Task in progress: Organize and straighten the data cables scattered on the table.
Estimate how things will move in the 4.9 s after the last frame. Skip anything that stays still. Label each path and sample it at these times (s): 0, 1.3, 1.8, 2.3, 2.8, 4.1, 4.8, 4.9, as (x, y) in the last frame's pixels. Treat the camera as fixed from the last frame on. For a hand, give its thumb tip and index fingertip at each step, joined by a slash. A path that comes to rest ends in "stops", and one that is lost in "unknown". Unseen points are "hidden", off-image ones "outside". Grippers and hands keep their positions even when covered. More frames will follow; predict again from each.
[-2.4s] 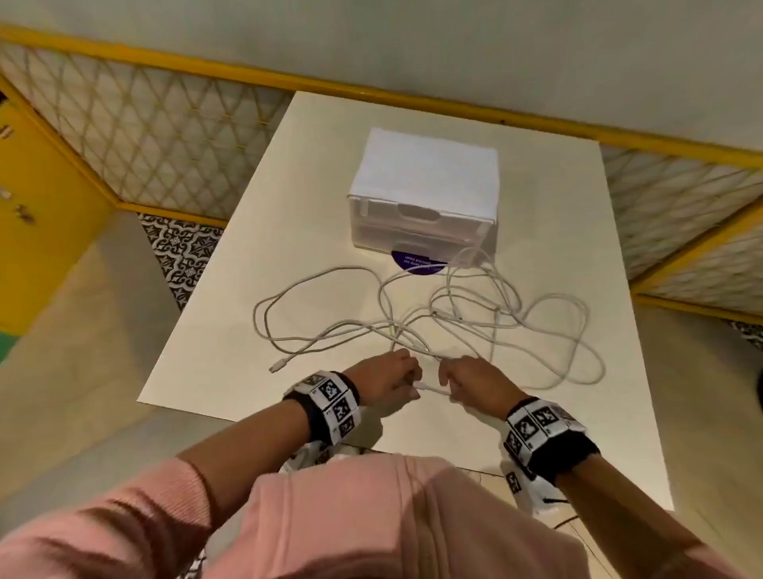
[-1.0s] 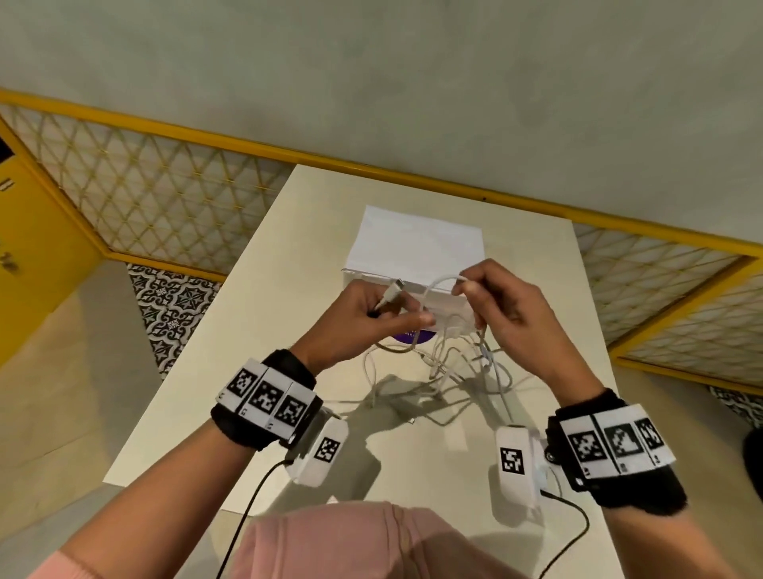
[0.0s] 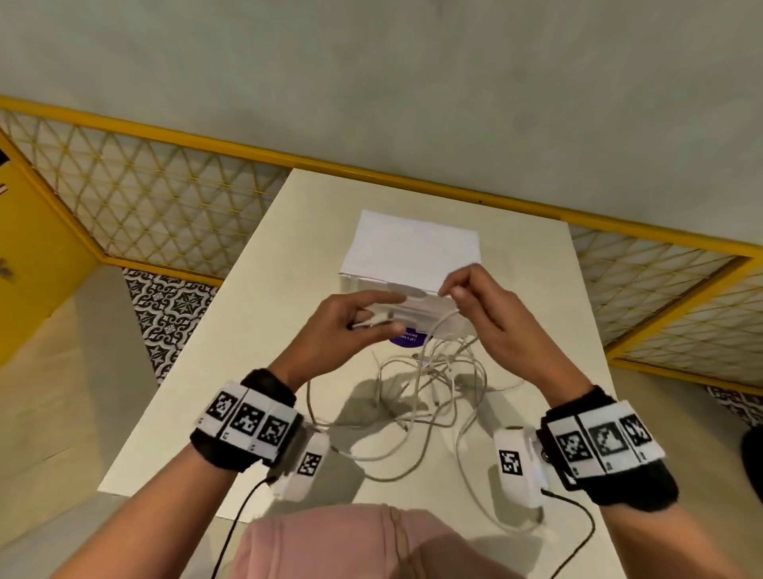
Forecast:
bunch of white data cables: (427, 376) (441, 374) (456, 392) (455, 385) (455, 407) (440, 377) stops
left hand: (399, 326)/(408, 307) (329, 331)/(325, 349) (364, 384)/(363, 382) (365, 333)/(341, 359) (376, 456)/(345, 464) (401, 321)/(405, 337) stops
right hand: (454, 288)/(442, 294) (525, 284)/(497, 280) (549, 341)/(529, 339) (530, 353)/(539, 358) (544, 447)/(565, 482) (466, 317)/(471, 334) (487, 313)/(488, 335) (474, 316)/(469, 329)

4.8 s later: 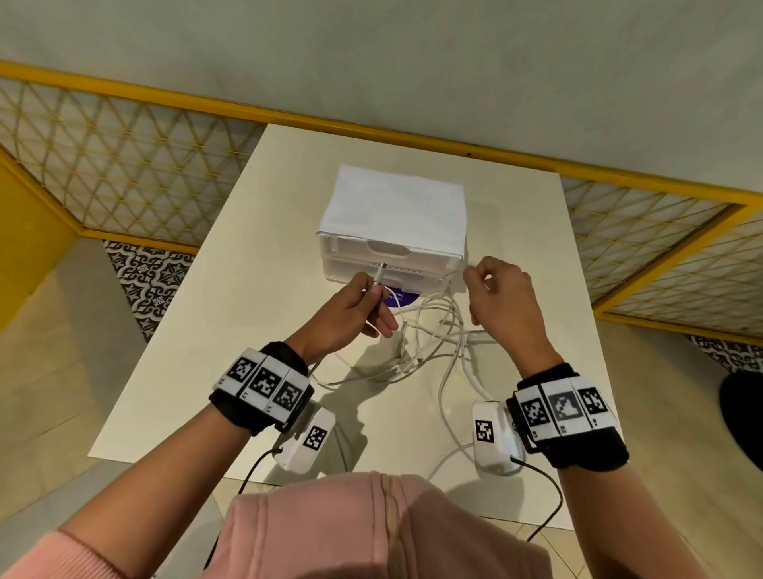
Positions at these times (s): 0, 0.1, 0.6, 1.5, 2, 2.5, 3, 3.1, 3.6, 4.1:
bunch of white data cables: (420, 334) (421, 334) (398, 345) (395, 343) (402, 335) (410, 341) (431, 350) (434, 354) (433, 383) (412, 354)
left hand: (378, 283)/(385, 300) (381, 281)/(389, 297) (373, 264)/(393, 272) (384, 296)/(383, 287) (265, 225)/(276, 239) (380, 275)/(387, 261) (334, 300)/(324, 314) (348, 328)/(339, 339) (360, 379)/(338, 396) (321, 327)/(321, 357)
right hand: (469, 266)/(471, 288) (456, 269)/(450, 283) (378, 313)/(388, 319) (407, 265)/(411, 290) (438, 333)/(443, 353) (401, 258)/(401, 275) (521, 296)/(542, 338) (526, 312)/(548, 350) (499, 410)/(513, 416) (386, 387)/(386, 375)

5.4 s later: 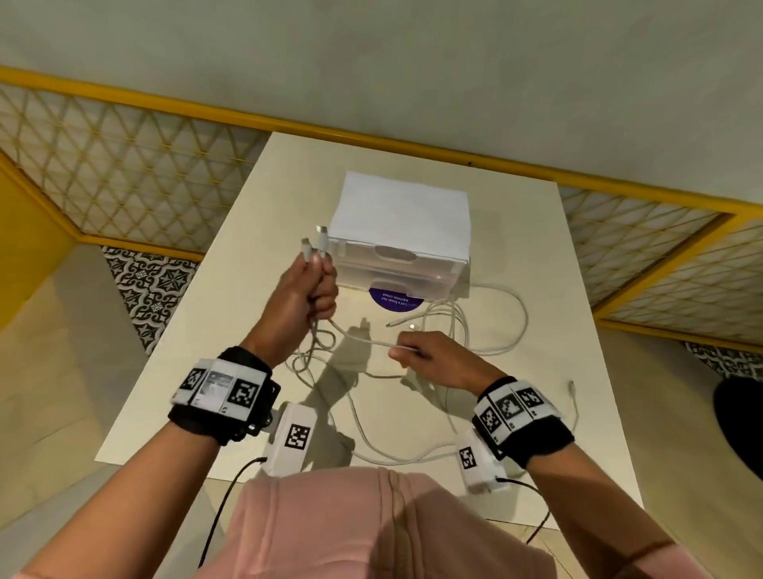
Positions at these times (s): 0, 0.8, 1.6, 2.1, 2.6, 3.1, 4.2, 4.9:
bunch of white data cables: (376, 346) (372, 356) (391, 365) (442, 389) (456, 393) (431, 417) (431, 356) (396, 361)
left hand: (317, 252)/(329, 272) (396, 302)/(377, 293) (301, 311)/(304, 298) (442, 342)/(432, 339) (441, 377)/(426, 368) (392, 323)/(392, 354) (413, 267)/(423, 270) (361, 226)/(376, 244)
right hand: (390, 350)/(408, 363) (404, 336)/(416, 351) (494, 325)/(520, 333) (497, 316)/(507, 339) (552, 364)/(571, 387) (483, 365)/(477, 363) (423, 279)/(420, 273) (410, 356)/(397, 345)

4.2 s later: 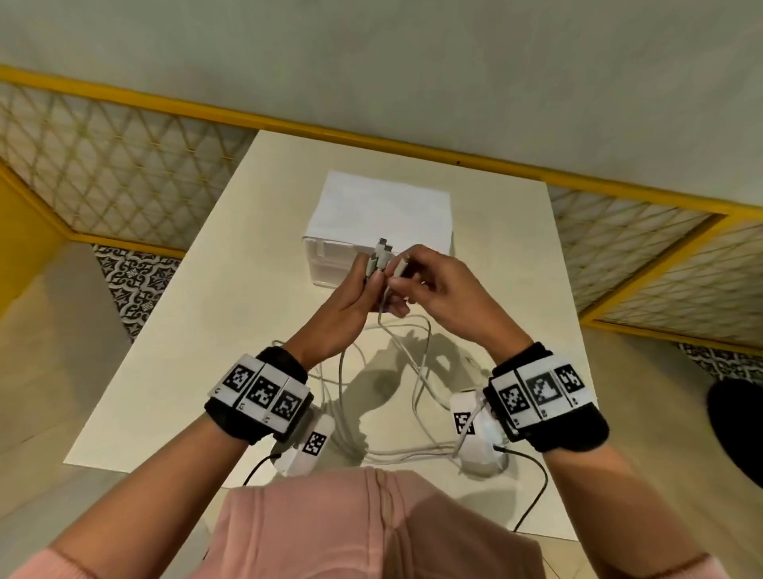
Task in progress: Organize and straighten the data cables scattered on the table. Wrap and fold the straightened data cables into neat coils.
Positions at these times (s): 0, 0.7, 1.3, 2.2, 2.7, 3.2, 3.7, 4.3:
bunch of white data cables: (399, 358) (366, 363) (371, 382) (374, 342) (412, 351) (400, 287) (414, 274) (404, 263)
left hand: (382, 268)/(394, 271) (325, 225)/(339, 245) (316, 220)/(325, 242) (296, 196)/(308, 222) (406, 357)/(400, 320) (330, 248)/(331, 255) (369, 245)/(356, 260) (352, 225)/(334, 243)
right hand: (392, 280)/(390, 274) (385, 358)/(372, 347) (454, 362)/(440, 358) (388, 373)/(403, 391) (404, 339)/(400, 339) (447, 358)/(452, 362) (414, 400)/(418, 350) (413, 372)/(426, 373)

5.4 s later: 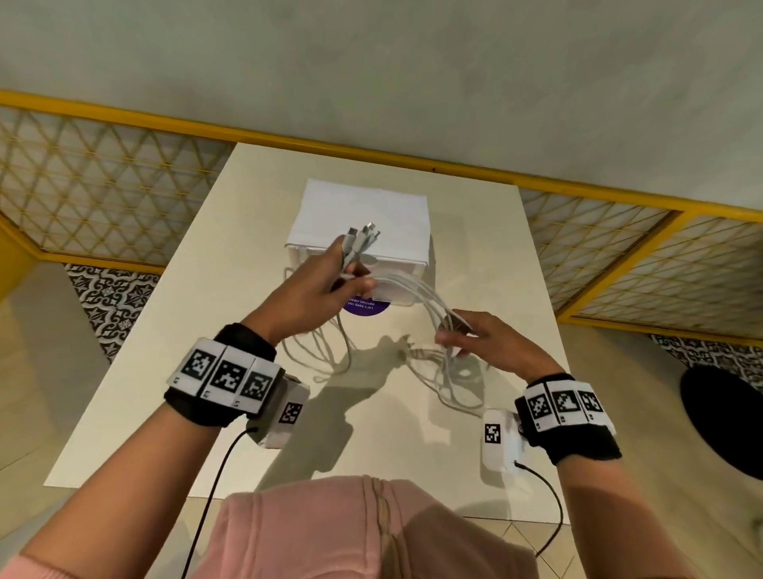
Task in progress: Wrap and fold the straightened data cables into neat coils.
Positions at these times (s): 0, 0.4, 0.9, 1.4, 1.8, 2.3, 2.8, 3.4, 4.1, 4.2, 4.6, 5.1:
bunch of white data cables: (393, 286) (372, 258) (393, 258) (397, 331) (335, 373) (321, 354) (318, 350) (319, 360) (324, 359) (323, 359) (329, 362) (335, 324)
left hand: (373, 279)/(367, 270) (355, 242)/(340, 236) (376, 254)/(370, 235) (379, 342)/(376, 306) (374, 283)/(385, 298) (368, 275)/(373, 288) (352, 260)/(362, 289) (363, 268)/(360, 283) (365, 265)/(377, 283) (363, 262)/(372, 286) (375, 270)/(383, 295) (312, 201)/(334, 220)
right hand: (435, 334)/(440, 341) (471, 312)/(478, 297) (432, 291)/(444, 301) (477, 315)/(487, 352) (421, 306)/(419, 304) (372, 266)/(362, 246) (380, 262)/(373, 255) (373, 261)/(376, 249) (380, 262)/(385, 253) (380, 259)/(388, 254) (383, 246)/(395, 247) (351, 287)/(354, 312)

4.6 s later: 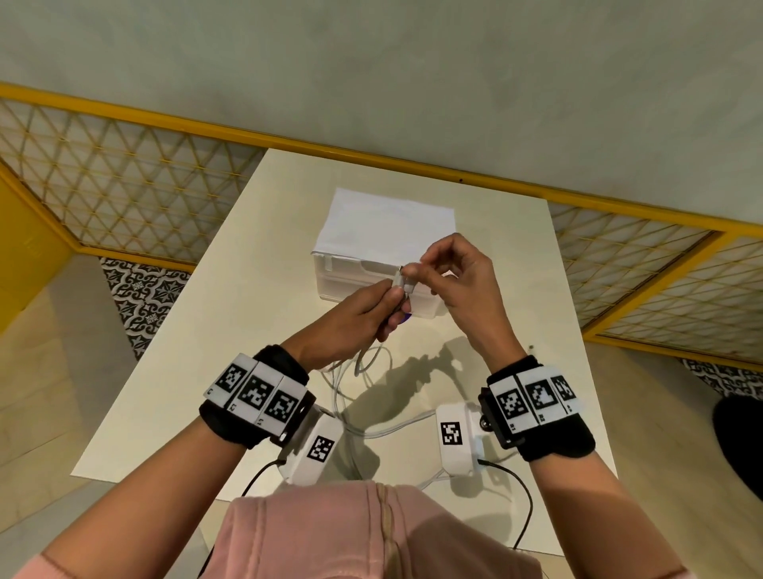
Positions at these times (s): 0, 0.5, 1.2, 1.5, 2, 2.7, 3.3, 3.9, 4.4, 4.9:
bunch of white data cables: (352, 376) (360, 338) (384, 351) (433, 386) (437, 388) (420, 366) (385, 337) (352, 335) (383, 331) (397, 309)
left hand: (402, 285)/(409, 310) (343, 214)/(364, 234) (269, 199)/(290, 200) (313, 288)/(327, 288) (399, 284)/(396, 335) (335, 250)/(338, 286) (367, 274)/(389, 305) (289, 217)/(311, 239) (388, 267)/(386, 301) (409, 279)/(418, 310)
right hand: (411, 261)/(424, 263) (378, 301)/(379, 327) (400, 304)/(412, 334) (423, 263)/(426, 287) (415, 290)/(431, 312) (427, 298)/(431, 318) (374, 313)/(381, 347) (355, 361)/(366, 391) (407, 310)/(426, 335) (400, 306)/(421, 318)

